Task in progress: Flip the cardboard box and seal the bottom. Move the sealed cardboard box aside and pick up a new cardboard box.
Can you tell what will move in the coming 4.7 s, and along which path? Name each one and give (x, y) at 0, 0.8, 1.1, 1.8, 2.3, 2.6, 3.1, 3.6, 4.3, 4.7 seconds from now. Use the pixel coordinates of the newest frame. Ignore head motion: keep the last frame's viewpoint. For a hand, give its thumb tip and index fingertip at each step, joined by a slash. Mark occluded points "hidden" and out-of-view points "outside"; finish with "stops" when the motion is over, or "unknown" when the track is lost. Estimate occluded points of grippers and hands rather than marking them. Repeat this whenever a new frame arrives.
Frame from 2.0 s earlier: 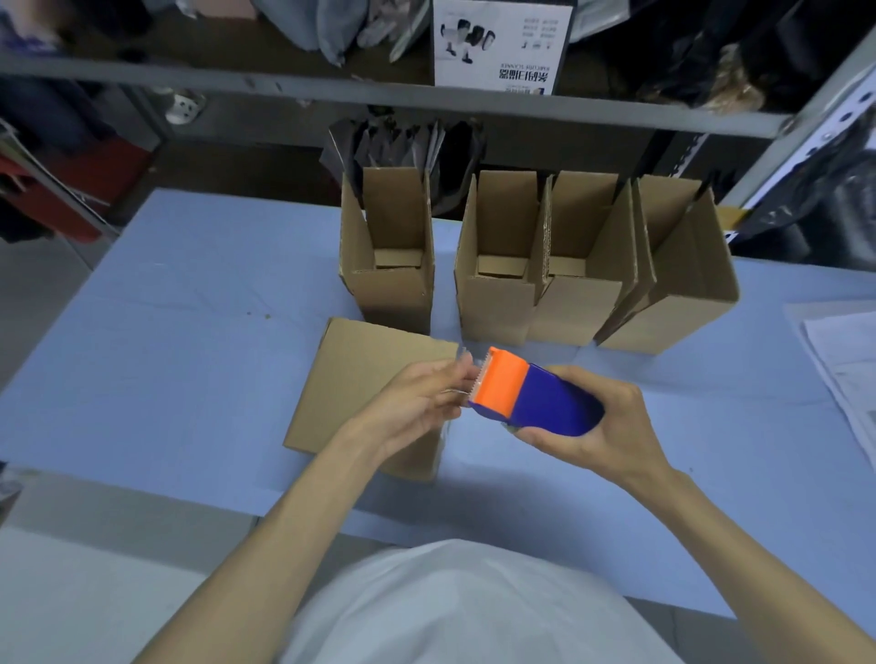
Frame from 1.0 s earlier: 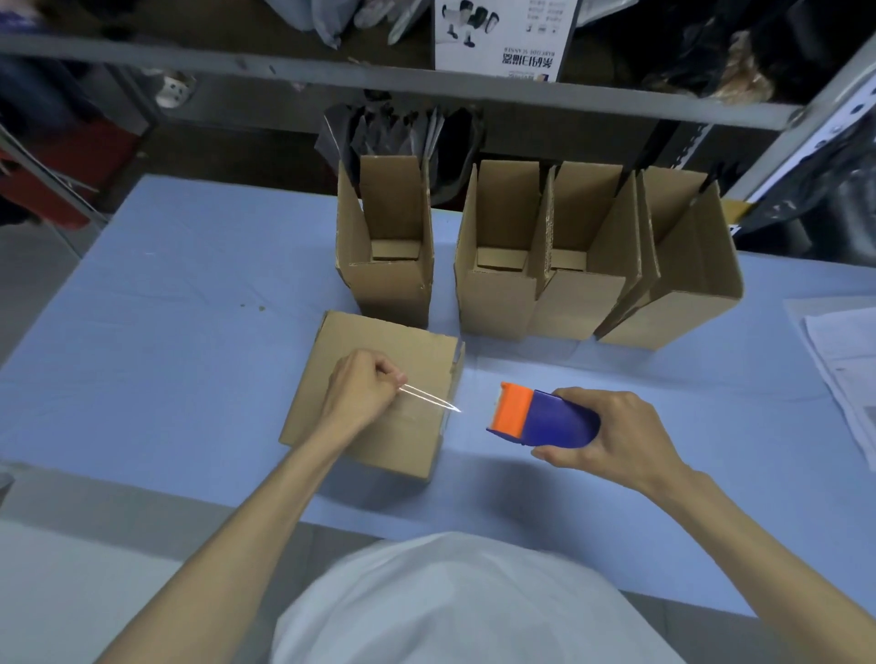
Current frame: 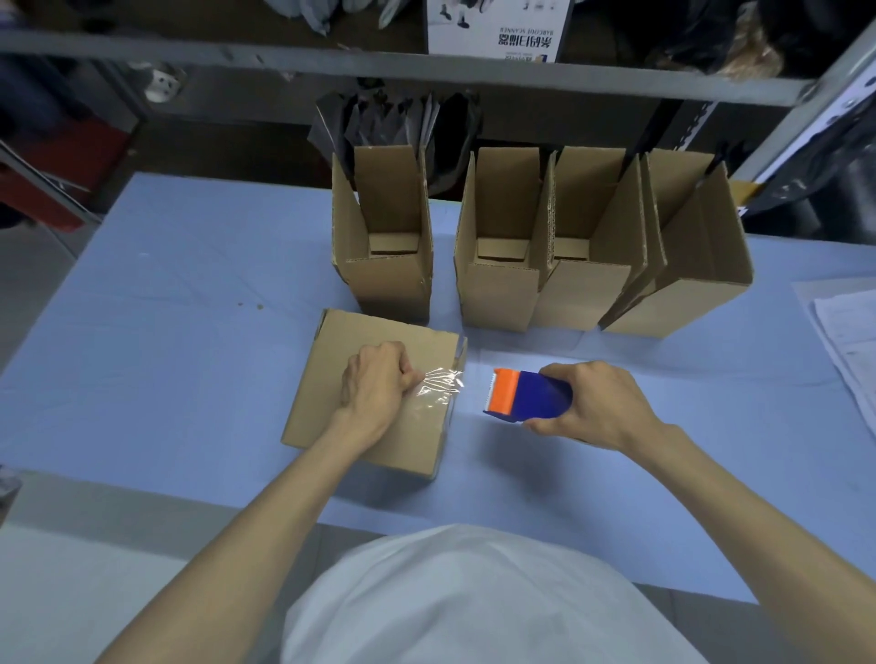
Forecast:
brown cardboard box: (372, 392) (372, 392) (372, 392) (375, 387) (447, 370) (424, 397) (416, 400) (415, 395) stops
orange and blue tape dispenser: (527, 396) (489, 392) (507, 391) (544, 383) (566, 394) stops
left hand: (416, 369)/(404, 374) (426, 374)/(442, 371) (420, 371)/(441, 367) (464, 347)/(463, 317) (398, 314)/(400, 324) (424, 378)/(369, 354) (404, 364)/(373, 361) (380, 344)/(322, 318) (397, 362)/(381, 347) (409, 406)/(388, 336)
right hand: (525, 421)/(543, 387) (490, 409)/(510, 377) (512, 405)/(520, 385) (558, 418)/(543, 366) (498, 361)/(532, 327) (426, 401)/(499, 316) (442, 345)/(480, 329) (449, 356)/(474, 284) (408, 360)/(406, 340) (397, 382)/(405, 330)

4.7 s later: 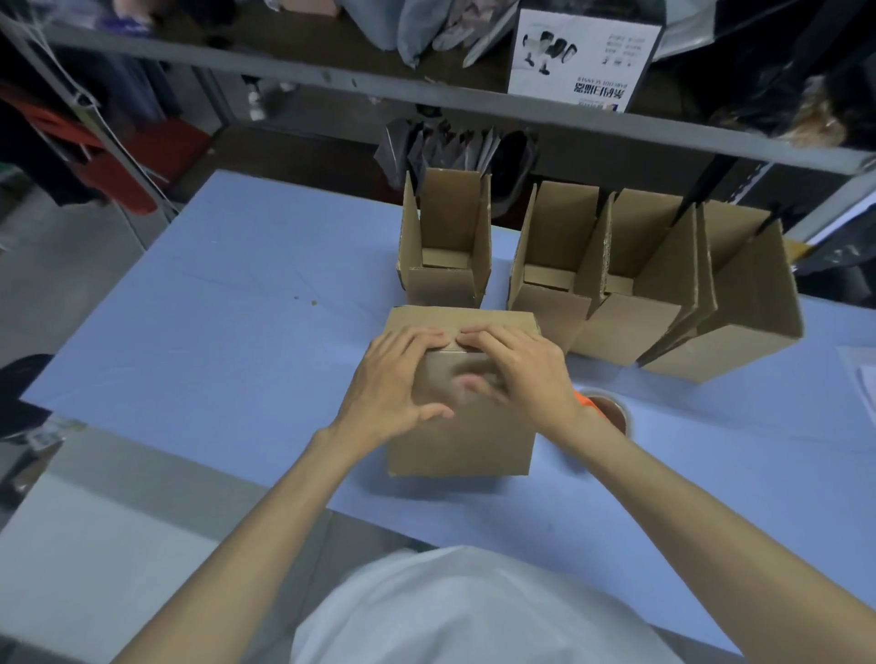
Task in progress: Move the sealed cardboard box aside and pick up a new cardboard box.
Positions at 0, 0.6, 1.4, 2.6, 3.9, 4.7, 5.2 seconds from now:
brown cardboard box: (460, 393) (462, 394) (492, 433) outside (832, 325) stops
brown cardboard box: (732, 293) (732, 293) (732, 293) (732, 293) (750, 290) (792, 482) (429, 442)
left hand: (455, 409)/(444, 341) (412, 347)/(422, 318) (444, 393)/(427, 401) outside/(867, 337) (739, 309)/(762, 303) (859, 410)/(858, 375) (486, 377)/(489, 358)
right hand: (449, 384)/(461, 337) (469, 419)/(475, 355) (526, 445)/(603, 343) outside (771, 352)/(761, 334) outside/(860, 354) (487, 416)/(492, 389)

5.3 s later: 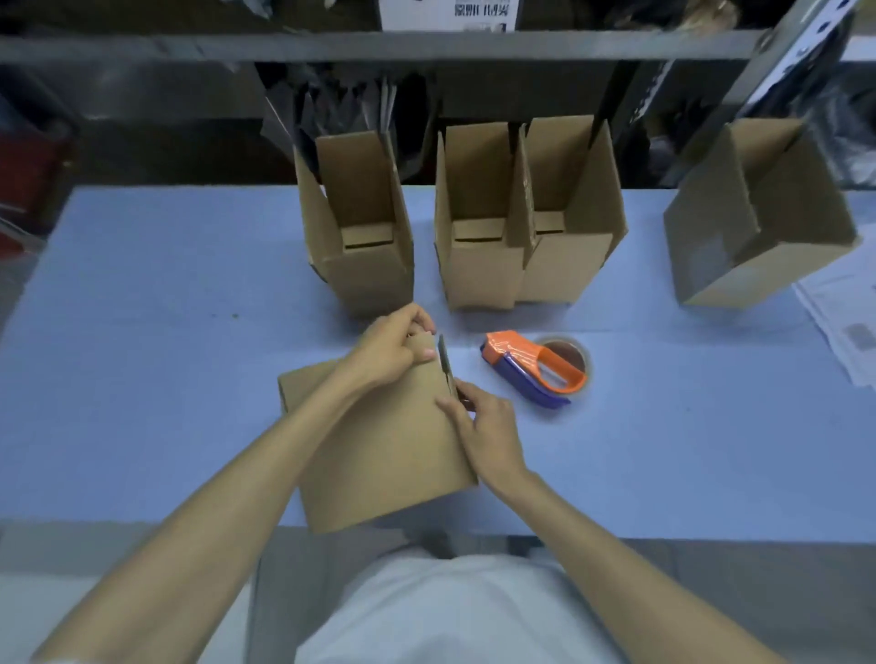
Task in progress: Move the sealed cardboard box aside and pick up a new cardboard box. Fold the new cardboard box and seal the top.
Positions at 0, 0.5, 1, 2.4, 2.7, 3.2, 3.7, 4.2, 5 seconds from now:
orange and blue tape dispenser: (535, 367) (535, 367) (537, 362) (536, 378) (528, 386) (554, 391) (548, 386) (533, 391) (530, 383)
brown cardboard box: (381, 431) (378, 409) (375, 403) (375, 386) stops
left hand: (431, 352)/(431, 334) (449, 357)/(414, 313) (457, 405)/(420, 342) (478, 362)/(483, 364) (466, 378)/(465, 373) (393, 378)/(391, 385) (418, 382)/(403, 390) (423, 385)/(385, 368) (446, 407)/(459, 391)
right hand: (442, 392)/(439, 389) (457, 375)/(469, 406) (536, 388)/(547, 356) (542, 419)/(547, 370) (532, 432)/(539, 376) (560, 423)/(573, 387) (552, 410)/(569, 380) (536, 412)/(559, 382) (527, 403)/(562, 378)

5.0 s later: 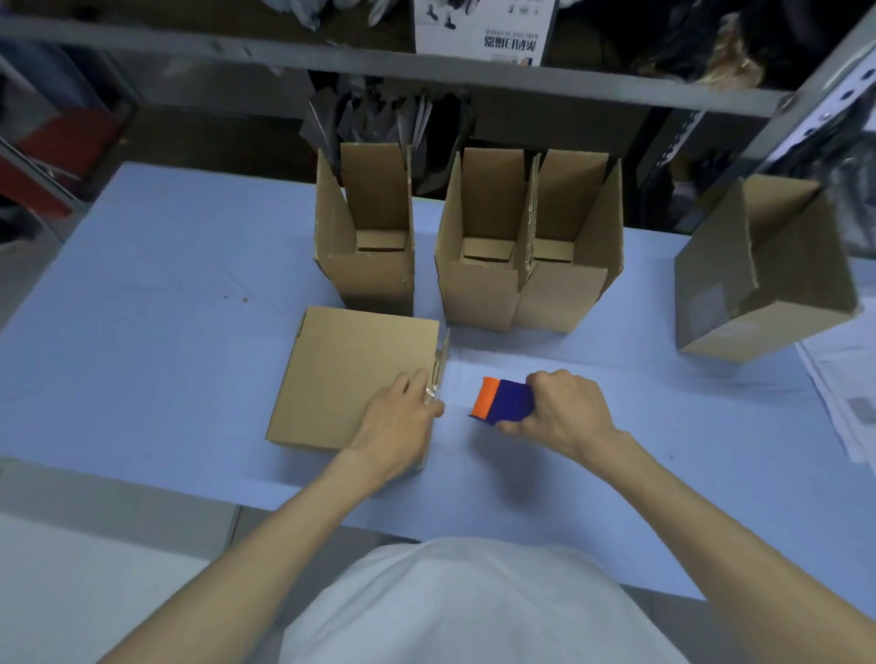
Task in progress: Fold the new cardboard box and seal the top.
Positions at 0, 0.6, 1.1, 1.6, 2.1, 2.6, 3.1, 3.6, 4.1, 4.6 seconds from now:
orange and blue tape dispenser: (506, 401) (519, 395) (504, 396) (480, 395) (475, 375) (519, 367) (517, 369) (503, 368) (490, 341) (526, 371)
left hand: (422, 412)/(438, 399) (464, 354)/(482, 369) (455, 368)/(468, 377) (441, 376)/(444, 375) (427, 370)/(431, 373) (394, 353)/(391, 356) (402, 358)/(382, 310) (395, 360)/(384, 315) (392, 361)/(416, 353) (444, 354)/(427, 339)
right hand: (500, 421)/(538, 401) (505, 425)/(518, 380) (502, 430)/(514, 375) (487, 431)/(499, 384) (479, 423)/(488, 373) (524, 407)/(542, 378) (523, 407)/(538, 379) (503, 401)/(524, 374) (490, 371)/(513, 345) (521, 403)/(523, 362)

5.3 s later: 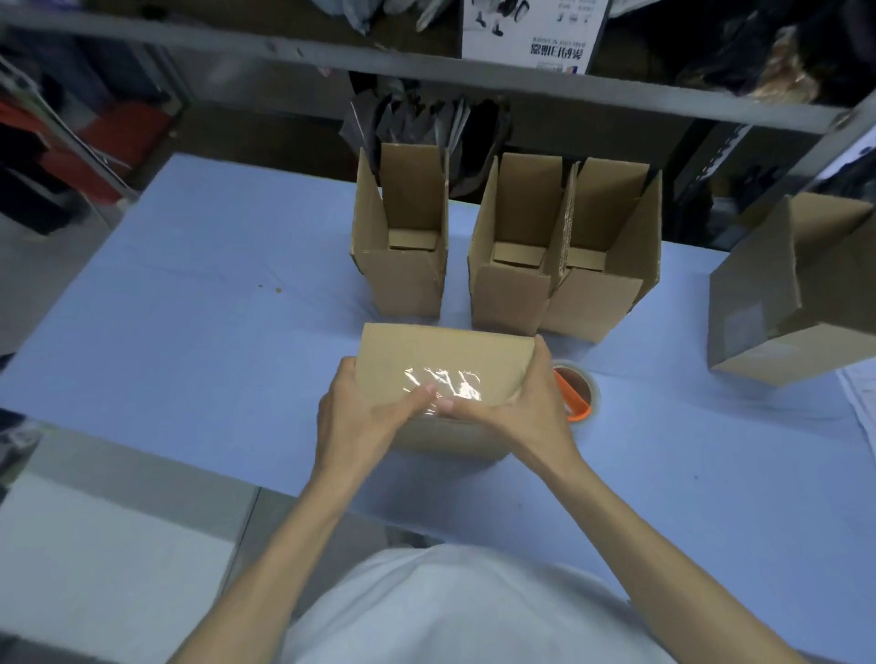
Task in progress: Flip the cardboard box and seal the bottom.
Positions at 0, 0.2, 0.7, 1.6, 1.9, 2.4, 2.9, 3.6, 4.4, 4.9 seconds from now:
brown cardboard box: (446, 387) (440, 388) (443, 389) (442, 383) (442, 377) (444, 373) (444, 371) (451, 375) (448, 367) (420, 324)
left hand: (424, 382)/(388, 375) (428, 392)/(389, 378) (405, 361)/(393, 385) (418, 356)/(420, 352) (431, 353)/(417, 350) (428, 396)/(420, 329) (423, 382)/(423, 318) (362, 312)/(382, 299) (392, 358)/(386, 328) (348, 358)/(324, 316)
right hand: (438, 403)/(510, 340) (443, 388)/(510, 343) (456, 356)/(511, 340) (438, 365)/(432, 334) (446, 352)/(440, 333) (455, 383)/(448, 315) (447, 394)/(453, 310) (454, 364)/(469, 320) (505, 350)/(525, 296) (474, 405)/(515, 284)

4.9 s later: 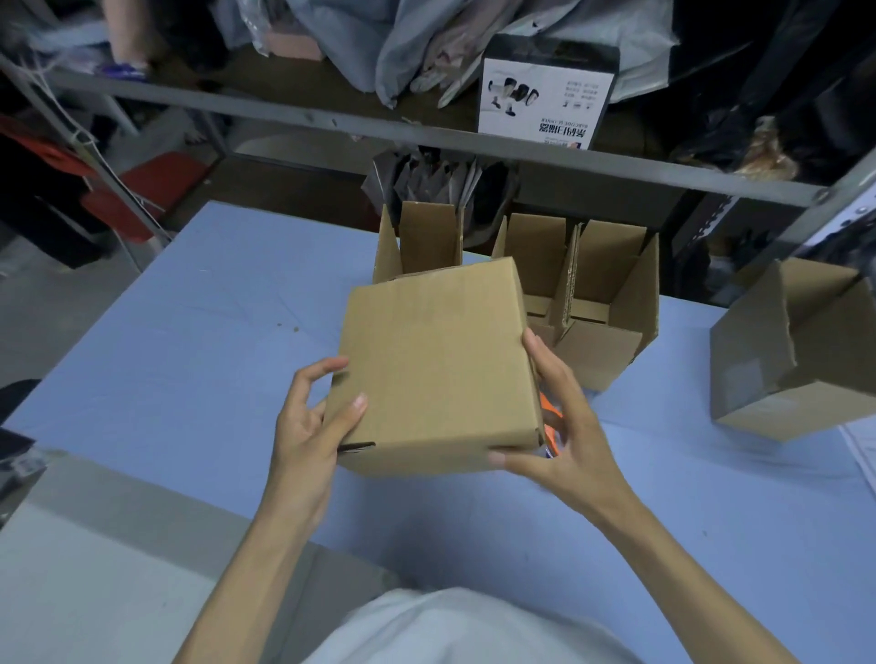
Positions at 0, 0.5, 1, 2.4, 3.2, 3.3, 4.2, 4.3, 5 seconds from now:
orange and blue tape dispenser: (552, 424) (552, 424) (552, 424) (552, 424) (568, 427) (564, 429) (571, 453) (568, 457) (571, 486)
brown cardboard box: (438, 370) (436, 427) (431, 434) (417, 463) (397, 425) stops
left hand: (368, 398)/(348, 358) (392, 434)/(357, 349) (395, 375)/(367, 342) (472, 403)/(482, 406) (465, 448)/(441, 386) (466, 445)/(441, 382) (488, 428)/(493, 425) (490, 431)/(492, 422) (482, 441)/(483, 449)
right hand: (487, 449)/(526, 335) (513, 411)/(522, 351) (488, 450)/(503, 373) (483, 424)/(489, 445) (526, 453)/(558, 431) (521, 449)/(559, 431) (550, 488)/(553, 469) (548, 492)/(551, 472) (519, 527)/(532, 466)

